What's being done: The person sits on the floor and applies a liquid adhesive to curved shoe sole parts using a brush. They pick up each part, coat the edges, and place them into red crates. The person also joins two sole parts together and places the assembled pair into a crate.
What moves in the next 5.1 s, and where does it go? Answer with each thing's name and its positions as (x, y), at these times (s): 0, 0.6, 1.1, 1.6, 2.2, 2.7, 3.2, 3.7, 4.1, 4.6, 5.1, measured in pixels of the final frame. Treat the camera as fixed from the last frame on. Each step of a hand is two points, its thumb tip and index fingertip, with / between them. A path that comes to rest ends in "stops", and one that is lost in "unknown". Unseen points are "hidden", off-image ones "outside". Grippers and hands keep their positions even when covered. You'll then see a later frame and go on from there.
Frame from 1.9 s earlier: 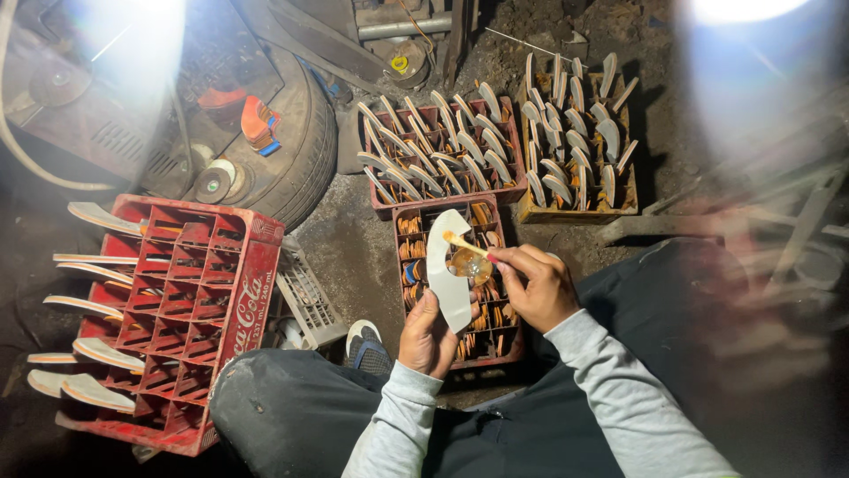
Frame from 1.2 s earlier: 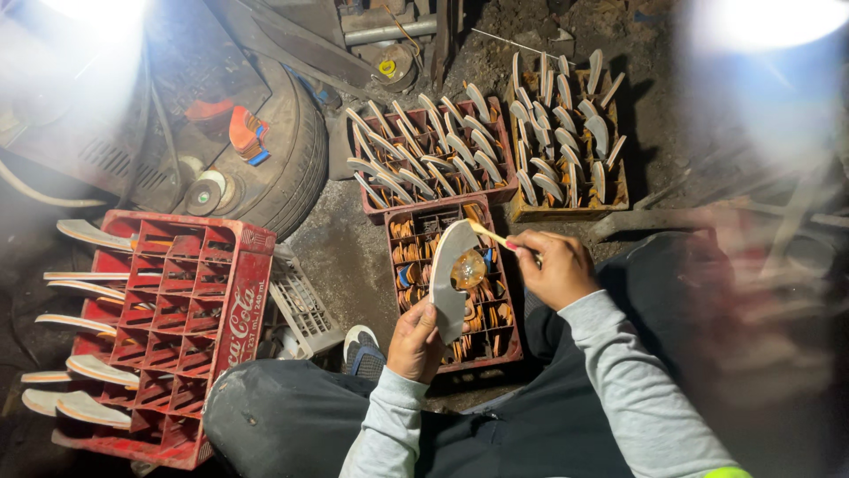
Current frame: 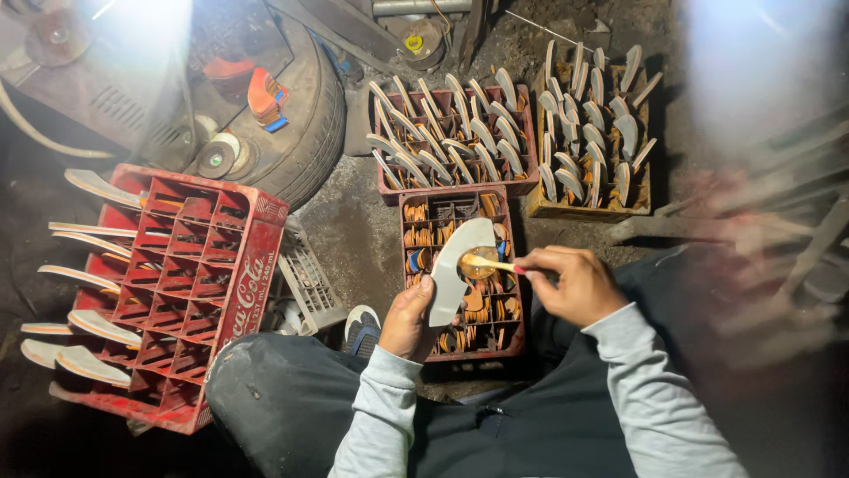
white curved sole piece: (447, 270) (409, 245) (426, 252) (420, 257) (433, 253) (447, 239) (441, 243) (466, 240) (463, 243) (479, 288) (465, 292)
glue toothbrush with red grip: (500, 266) (512, 253) (519, 219) (498, 254) (488, 262) (482, 267) (514, 239) (517, 265) (596, 217) (524, 250) (500, 291)
clear cup of amber glue: (478, 262) (478, 262) (478, 262) (478, 262) (474, 250) (477, 243) (475, 227) (499, 252) (497, 264) stops
left hand: (425, 277)/(453, 280) (395, 268)/(419, 252) (437, 279)/(432, 261) (441, 290)/(422, 281) (457, 282)/(431, 275) (467, 262)/(440, 259) (457, 266)/(435, 262) (488, 274)/(454, 261) (477, 277)/(454, 263) (476, 326)/(463, 306) (466, 328)/(451, 313)
right hand: (527, 271)/(516, 261) (534, 260)/(525, 255) (533, 243)/(532, 230) (499, 276)/(497, 264) (506, 267)/(495, 255) (498, 277)/(491, 265) (539, 250)/(530, 249) (542, 268)/(540, 270) (622, 252)/(607, 234) (551, 262)/(544, 252) (540, 296)/(528, 286)

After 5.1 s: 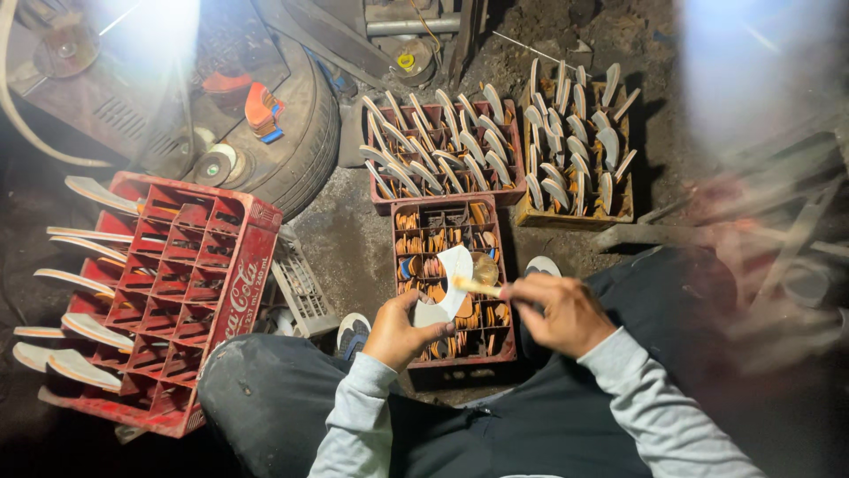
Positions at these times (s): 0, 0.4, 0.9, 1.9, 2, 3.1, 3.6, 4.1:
white curved sole piece: (452, 291) (458, 292) (466, 301) (455, 289) (448, 286) (453, 264) (462, 263) (460, 259)
glue toothbrush with red grip: (486, 289) (496, 292) (493, 279) (491, 274) (479, 294) (500, 272) (494, 269) (494, 264)
clear cup of amber glue: (482, 271) (482, 271) (482, 271) (482, 271) (482, 271) (482, 271) (483, 262) (482, 241)
left hand: (452, 326)/(438, 311) (454, 333)/(441, 313) (452, 341)/(438, 318) (451, 325)/(435, 310) (449, 321)/(434, 307) (469, 285)/(457, 277) stops
right hand: (525, 293)/(513, 285) (538, 293)/(526, 282) (537, 291)/(524, 277) (526, 295)/(509, 279) (519, 313)/(501, 297) (525, 283)/(510, 269) (503, 260)/(506, 265) (506, 273)/(499, 262)

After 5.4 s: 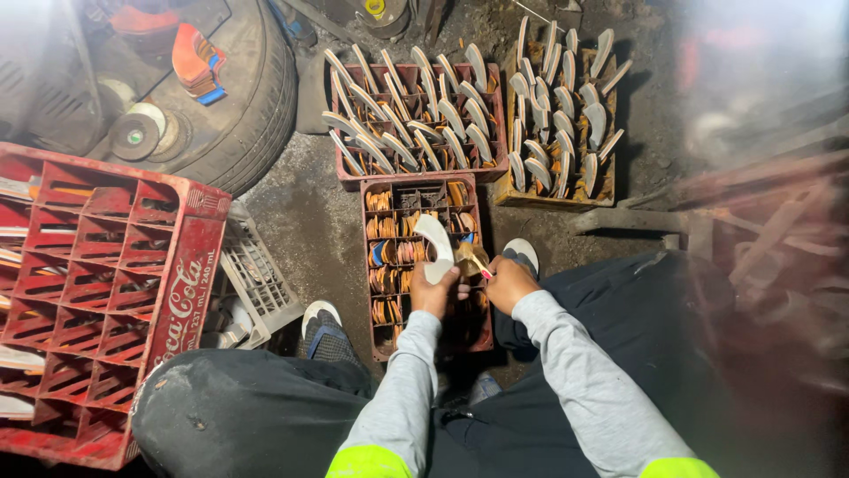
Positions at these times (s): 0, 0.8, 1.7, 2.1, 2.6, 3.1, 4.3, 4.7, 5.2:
white curved sole piece: (440, 246) (448, 249) (458, 263) (445, 275) (443, 278) (445, 277) (445, 285) (440, 278) (441, 278)
glue toothbrush with red grip: (479, 266) (487, 321) (488, 281) (488, 304) (470, 304) (485, 310) (493, 303) (484, 312) (491, 310)
clear cup of amber glue: (470, 259) (470, 318) (472, 299) stops
left hand: (453, 271)/(439, 269) (458, 276)/(442, 270) (451, 298)/(445, 288) (434, 314)/(427, 301) (435, 317)/(424, 307) stops
right hand: (491, 280)/(491, 271) (519, 318)/(498, 314) (527, 295)/(513, 282) (527, 319)/(514, 303) (514, 322)/(495, 304) (522, 329)/(504, 312) (534, 323)/(520, 306) (524, 330)/(508, 311) (531, 332)/(514, 316)

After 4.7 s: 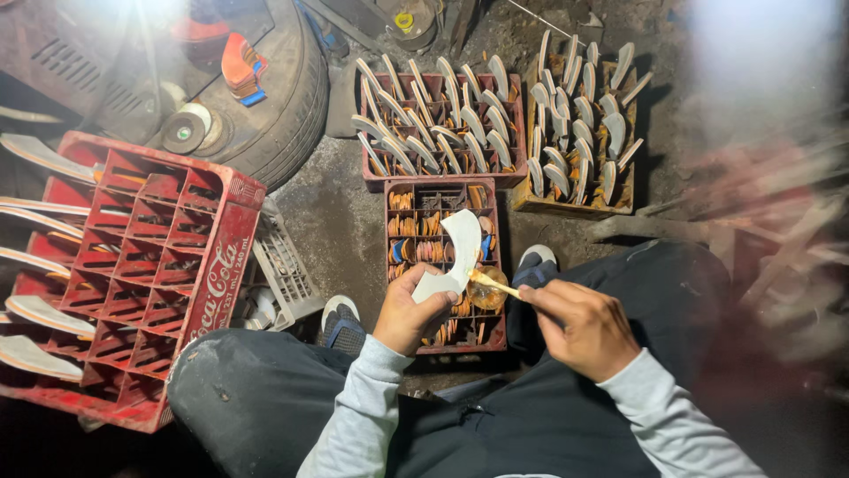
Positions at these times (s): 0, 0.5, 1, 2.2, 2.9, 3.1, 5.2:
white curved sole piece: (462, 258) (462, 259) (486, 288) (453, 244) (454, 273) (315, 255) (95, 303)
glue toothbrush with red grip: (503, 288) (510, 287) (515, 260) (527, 275) (493, 262) (534, 194) hidden
left hand: (452, 296)/(445, 287) (454, 297)/(446, 290) (465, 324)/(461, 305) (444, 289)/(435, 277) (446, 311)/(438, 292) (321, 312)/(328, 286) (135, 314)/(128, 319)
right hand: (541, 307)/(526, 287) (547, 309)/(531, 293) (555, 272)/(540, 256) (564, 309)/(551, 292) (534, 281)/(521, 267) (557, 217)/(549, 212) unknown

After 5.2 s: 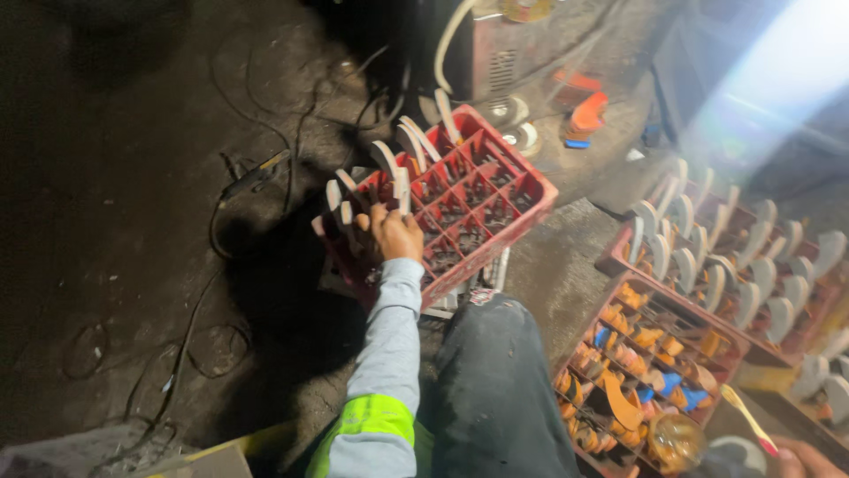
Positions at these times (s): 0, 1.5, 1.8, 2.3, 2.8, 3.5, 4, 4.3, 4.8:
white curved sole piece: (402, 190) (446, 186) stops
glue toothbrush with red grip: hidden (770, 442) (771, 446) (791, 451) (778, 463) outside outside outside outside
clear cup of amber glue: (675, 441) (710, 389) (725, 409) (726, 425) (750, 440) (663, 404) (679, 415) stops
orange curved sole piece: (618, 401) (618, 401) (618, 401) (618, 401) (618, 401) (618, 401) (618, 401) (605, 401) (743, 413)
left hand: (410, 214)/(402, 213) (677, 411)/(727, 358) (683, 427)/(749, 378) (686, 447)/(754, 393) (707, 460)/(772, 399) (625, 411)/(665, 366) (604, 373)/(614, 370) (595, 380)/(602, 377) (707, 402)/(718, 395)

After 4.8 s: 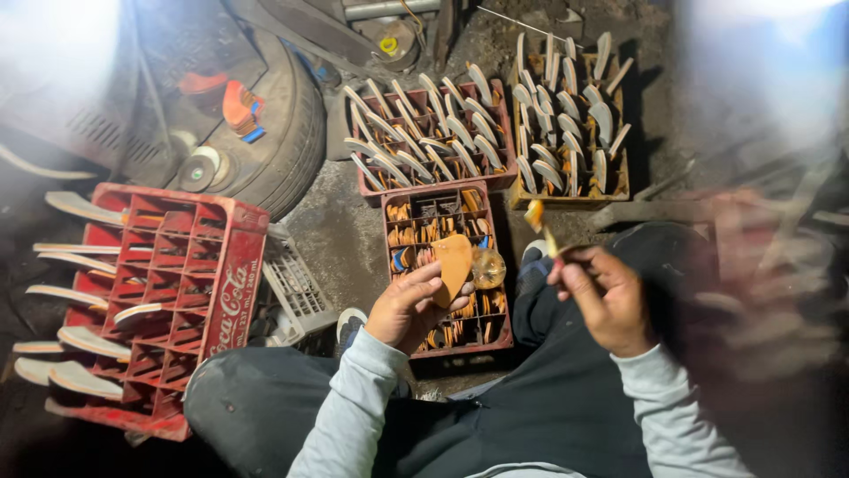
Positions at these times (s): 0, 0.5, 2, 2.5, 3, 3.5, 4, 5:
glue toothbrush with red grip: (549, 243) (489, 279) (482, 280) (507, 241) (503, 246) (494, 278) (514, 240) (499, 246)
orange curved sole piece: (452, 267) (451, 280) (459, 290) (445, 284) (444, 287) (430, 289) (458, 306) (444, 288)
left hand: (432, 282)/(446, 262) (425, 295)/(444, 275) (430, 306)/(450, 290) (422, 301)/(441, 283) (421, 300)/(444, 282) (437, 309)/(432, 271) (407, 297)/(433, 304) (421, 307)/(444, 272)
right hand: (568, 268)/(558, 263) (523, 290)/(516, 280) (523, 273)/(513, 265) (531, 261)/(522, 251) (539, 260)/(531, 250) (474, 307)/(479, 320) (500, 278)/(509, 290) (528, 264)/(526, 254)

